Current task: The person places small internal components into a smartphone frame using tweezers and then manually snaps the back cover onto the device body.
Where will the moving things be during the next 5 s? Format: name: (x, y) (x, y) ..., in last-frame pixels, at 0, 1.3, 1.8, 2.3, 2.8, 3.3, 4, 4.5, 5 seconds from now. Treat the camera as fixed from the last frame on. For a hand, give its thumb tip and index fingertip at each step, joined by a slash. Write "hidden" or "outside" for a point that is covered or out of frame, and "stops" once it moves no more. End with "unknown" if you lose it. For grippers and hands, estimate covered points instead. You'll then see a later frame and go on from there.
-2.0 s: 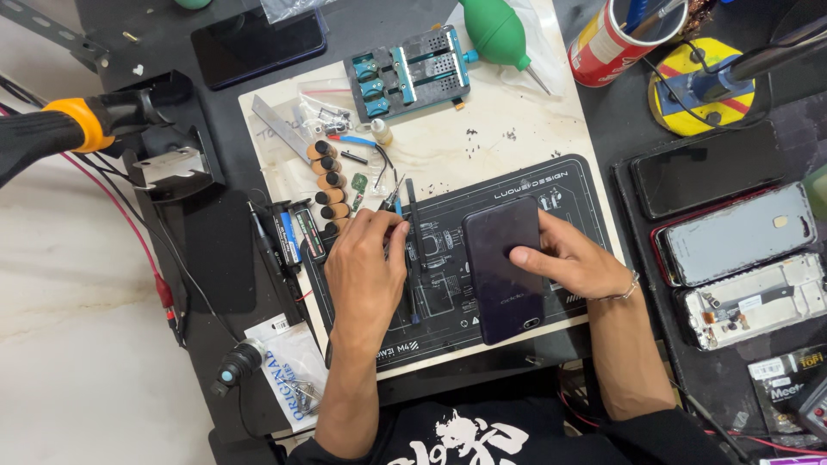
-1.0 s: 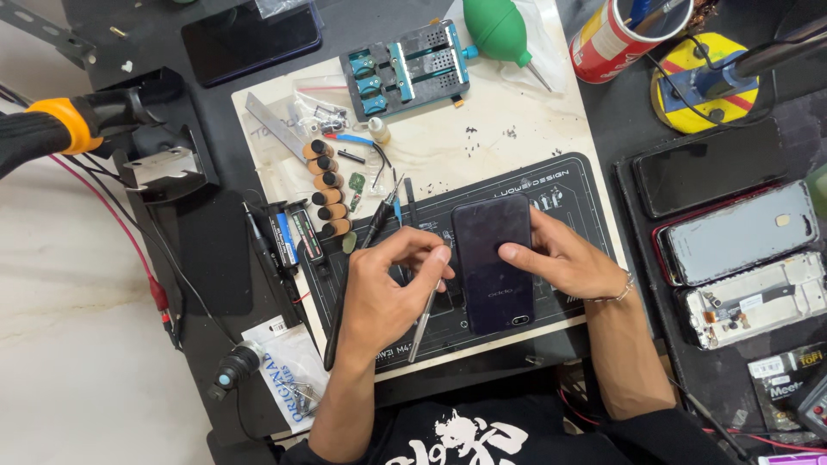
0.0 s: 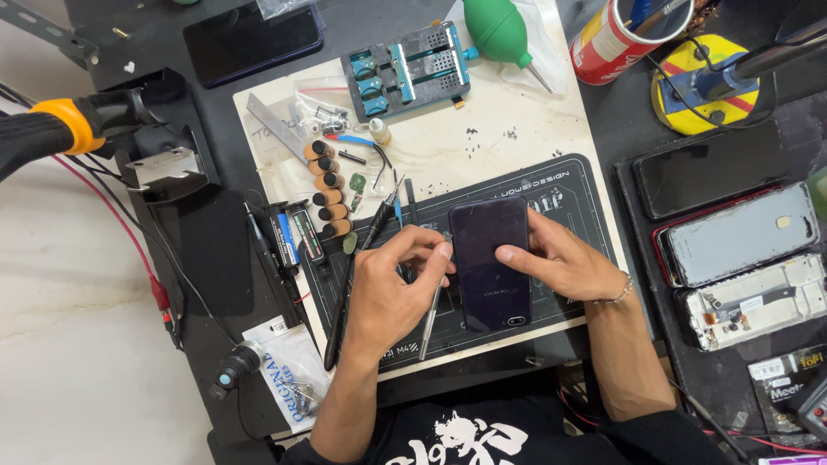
dark purple smartphone: (492, 265) (494, 276) (498, 283) (513, 289) (522, 286) (519, 276) (515, 263) stops
silver precision craft knife: (435, 302) hidden (384, 268) (382, 263) (387, 243) (381, 243) (375, 236) stops
left hand: (447, 247)/(447, 246) (444, 243)/(442, 244) (436, 248)/(432, 247) (441, 264)/(436, 265) (448, 264)/(446, 251) (434, 257)/(440, 245) (428, 261)/(436, 252) stops
right hand: (503, 255)/(489, 217) (502, 268)/(481, 233) (501, 275)/(486, 249) (501, 269)/(489, 262) (500, 261)/(481, 251) (503, 279)/(484, 231) (509, 257)/(485, 209) (515, 261)/(490, 214) (514, 261)/(490, 214)

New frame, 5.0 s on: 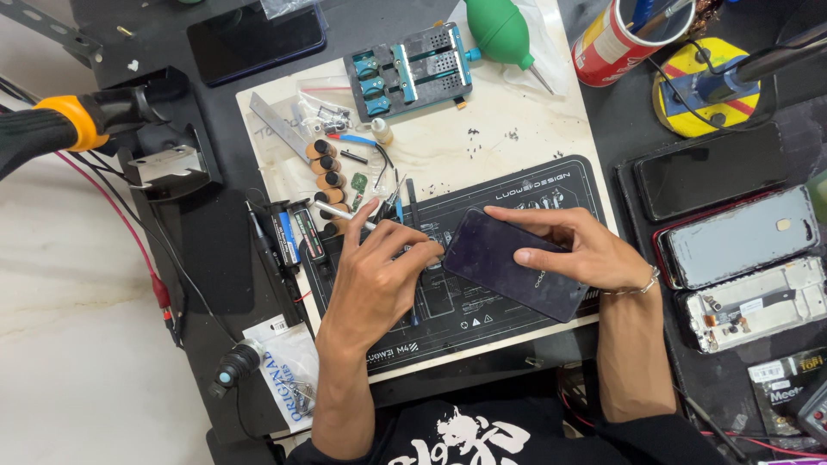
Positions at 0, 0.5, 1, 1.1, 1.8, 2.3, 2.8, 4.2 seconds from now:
silver precision craft knife: (377, 230) (377, 229) (377, 228) (377, 228) (376, 231) (376, 230) (378, 230) (381, 260)
left hand: (429, 260)/(438, 251) (424, 257)/(439, 251) (422, 256)/(438, 252) (422, 255)/(438, 250) (429, 255)/(439, 249) (429, 255)/(439, 251) (432, 255)/(440, 250) (436, 244)/(432, 236)
right hand: (514, 260)/(491, 214) (516, 262)/(491, 214) (514, 263)/(491, 215) (514, 263)/(490, 215) (514, 263)/(489, 214) (513, 264)/(487, 216) (513, 267)/(485, 218) (508, 261)/(496, 186)

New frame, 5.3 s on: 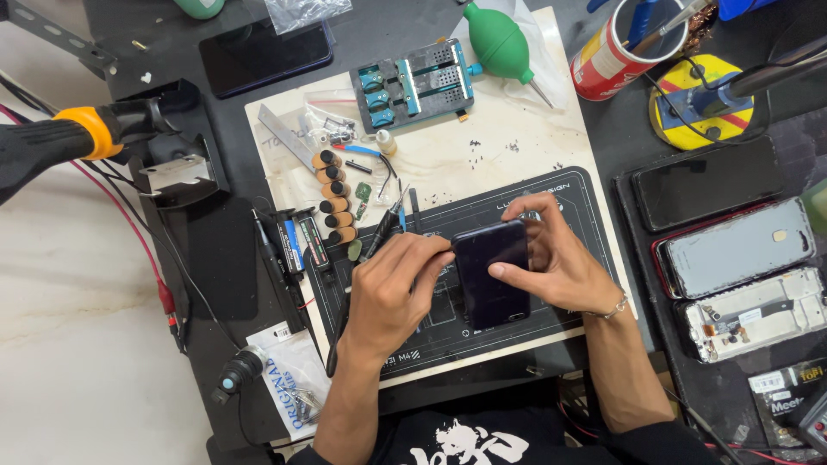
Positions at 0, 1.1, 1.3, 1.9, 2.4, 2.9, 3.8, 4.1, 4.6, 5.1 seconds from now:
left hand: (449, 254)/(441, 245) (453, 254)/(446, 248) (450, 255)/(446, 249) (438, 251)/(433, 246) (396, 232)/(391, 232) (394, 237)/(386, 240) (449, 245)/(449, 226) (447, 243)/(447, 224) (447, 240)/(445, 218) (454, 235)/(445, 214)
right hand: (496, 271)/(511, 215) (467, 285)/(468, 241) (468, 284)/(469, 240) (471, 278)/(475, 232) (476, 282)/(484, 239) (473, 282)/(483, 240) (464, 274)/(470, 228) (460, 266)/(466, 219) (445, 259)/(453, 208) (445, 255)/(454, 208)

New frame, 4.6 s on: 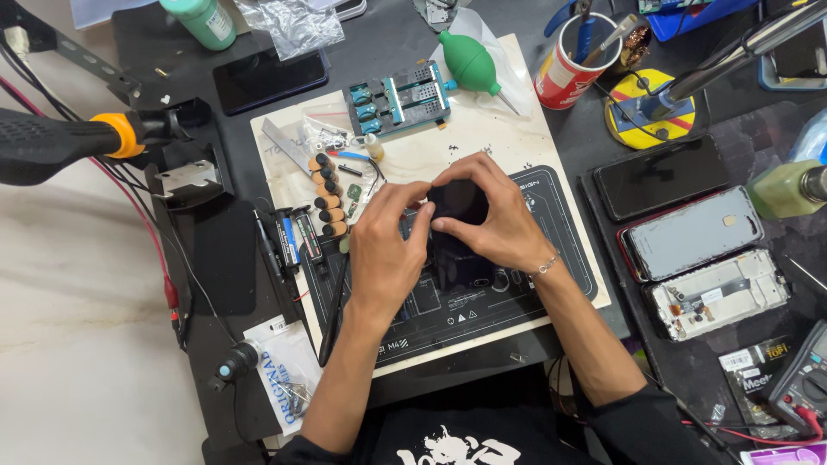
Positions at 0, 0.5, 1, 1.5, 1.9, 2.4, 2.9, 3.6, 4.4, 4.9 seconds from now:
left hand: (429, 208)/(426, 189) (435, 205)/(426, 183) (432, 202)/(421, 180) (435, 196)/(425, 175) (433, 198)/(423, 180) (431, 200)/(421, 183) (458, 214)/(424, 190) (462, 220)/(430, 193) (480, 236)/(441, 198) (481, 241)/(446, 210)
right hand: (427, 223)/(431, 174) (427, 221)/(432, 175) (421, 219)/(425, 171) (438, 215)/(430, 170) (476, 155)/(434, 152) (490, 159)/(438, 180) (495, 151)/(422, 179) (509, 170)/(423, 179) (515, 192)/(428, 184) (512, 203)/(428, 193)

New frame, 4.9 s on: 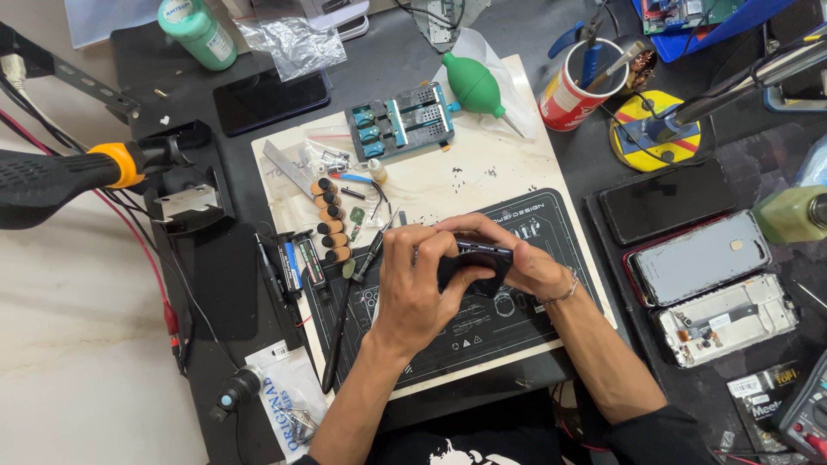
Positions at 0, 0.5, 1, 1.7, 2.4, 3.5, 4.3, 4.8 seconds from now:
left hand: (489, 272)/(454, 244) (488, 269)/(462, 242) (486, 269)/(461, 243) (486, 268)/(463, 245) (490, 263)/(477, 244) stops

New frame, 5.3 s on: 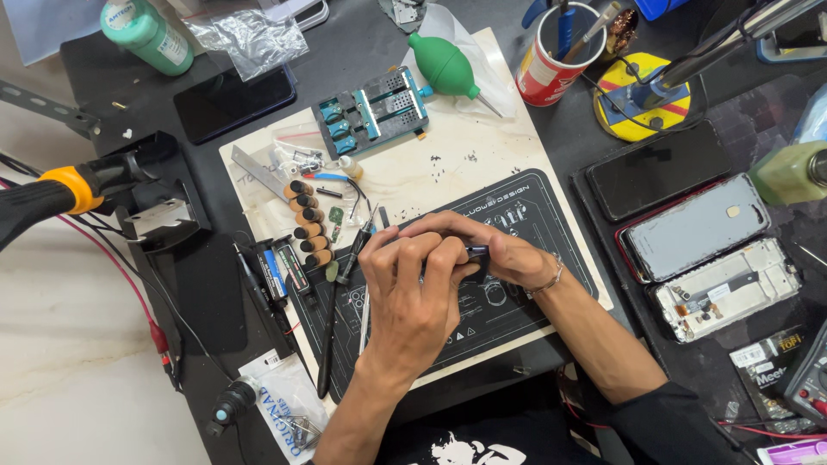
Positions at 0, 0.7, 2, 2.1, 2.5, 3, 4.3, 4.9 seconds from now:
dark purple smartphone: (463, 261) (456, 256) (455, 258) (457, 258) (454, 255) (457, 255) (462, 247) (459, 243)
left hand: (471, 260)/(461, 248) (473, 258)/(460, 245) (472, 259)/(450, 246) (473, 260)/(451, 248) (469, 259)/(450, 245) (473, 255)/(454, 245) (473, 247)/(462, 231) (475, 242)/(464, 230)
right hand: (502, 240)/(412, 233) (505, 226)/(414, 225) (503, 237)/(415, 227) (503, 239)/(415, 227) (505, 230)/(415, 225) (503, 229)/(415, 225) (509, 216)/(418, 217) (510, 207)/(423, 214)

